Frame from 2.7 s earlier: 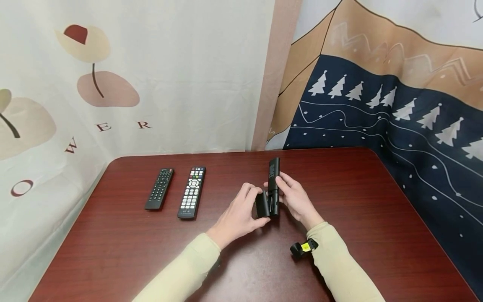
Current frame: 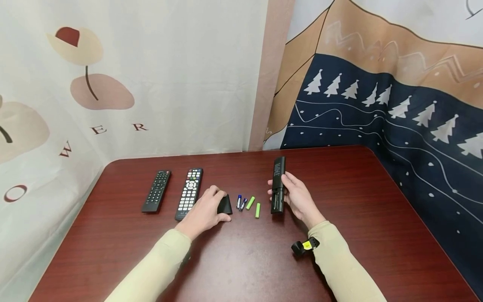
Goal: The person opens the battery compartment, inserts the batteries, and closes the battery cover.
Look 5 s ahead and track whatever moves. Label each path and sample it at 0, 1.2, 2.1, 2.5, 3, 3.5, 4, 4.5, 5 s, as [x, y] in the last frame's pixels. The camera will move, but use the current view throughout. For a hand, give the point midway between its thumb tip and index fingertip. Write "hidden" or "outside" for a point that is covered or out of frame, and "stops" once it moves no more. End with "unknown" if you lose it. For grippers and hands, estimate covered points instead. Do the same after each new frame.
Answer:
green battery: [250, 202] [250, 202] [250, 204] [253, 202] [260, 200] [268, 202] [273, 203] [279, 203] [282, 202]
left hand: [222, 207] [243, 205] [247, 205] [250, 204] [256, 201] [264, 202] [270, 204] [275, 205] [278, 205]

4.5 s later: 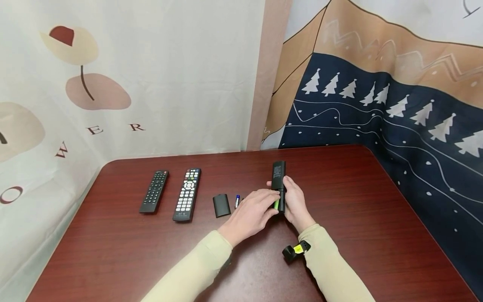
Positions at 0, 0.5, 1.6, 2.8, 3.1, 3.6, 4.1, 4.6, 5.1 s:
left hand: [273, 205] [276, 205] [273, 201] [266, 205] [261, 208] [254, 211] stops

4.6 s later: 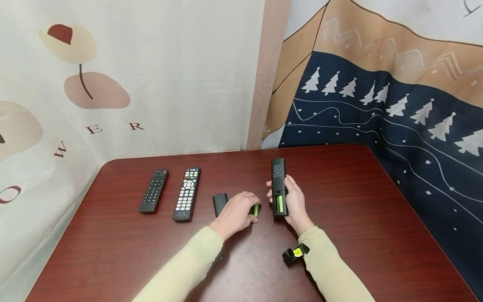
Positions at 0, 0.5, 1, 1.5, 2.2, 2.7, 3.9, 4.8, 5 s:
green battery: [256, 210] [256, 210] [257, 207] [258, 205] [260, 202] [264, 202] [270, 203] stops
left hand: [252, 215] [253, 213] [254, 207] [252, 200] [255, 197] [260, 196] [264, 197] [270, 204] [269, 206]

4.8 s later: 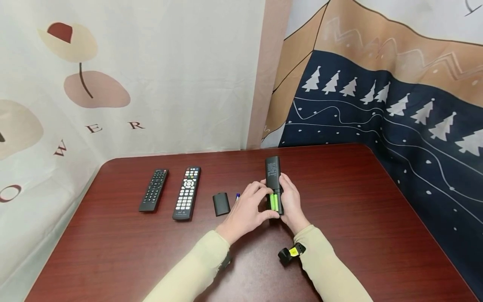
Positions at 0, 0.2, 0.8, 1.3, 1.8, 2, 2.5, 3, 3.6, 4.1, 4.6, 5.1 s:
left hand: [270, 204] [269, 206] [271, 207] [271, 206] [272, 203] [272, 203] [267, 203] [256, 202] [244, 200] [236, 201] [230, 203] [229, 202]

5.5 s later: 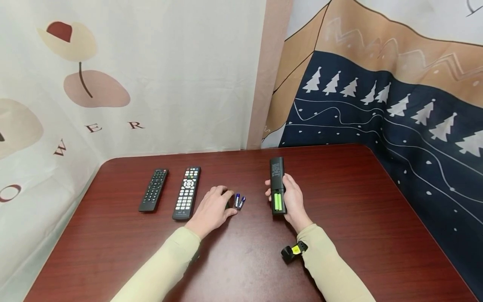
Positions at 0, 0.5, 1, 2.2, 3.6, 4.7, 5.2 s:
black battery cover: [226, 204] [227, 203] [229, 200] [240, 199] [264, 202] [273, 202] [274, 203]
left hand: [228, 203] [227, 204] [228, 203] [241, 197] [263, 203] [271, 206] [274, 205]

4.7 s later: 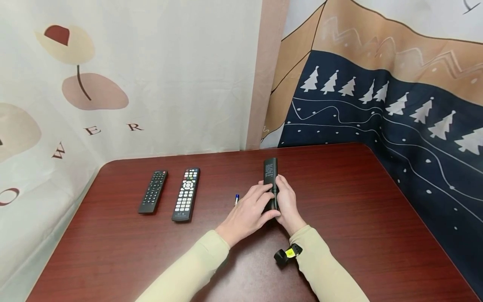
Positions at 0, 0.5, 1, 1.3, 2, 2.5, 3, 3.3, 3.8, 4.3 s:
black battery cover: [270, 203] [271, 203] [273, 204] [273, 203] [274, 203] [274, 204] [272, 207] [275, 208] [280, 208] hidden
left hand: [270, 206] [272, 205] [274, 207] [271, 206] [272, 205] [271, 207] [270, 209] [268, 207] [258, 203] [245, 200]

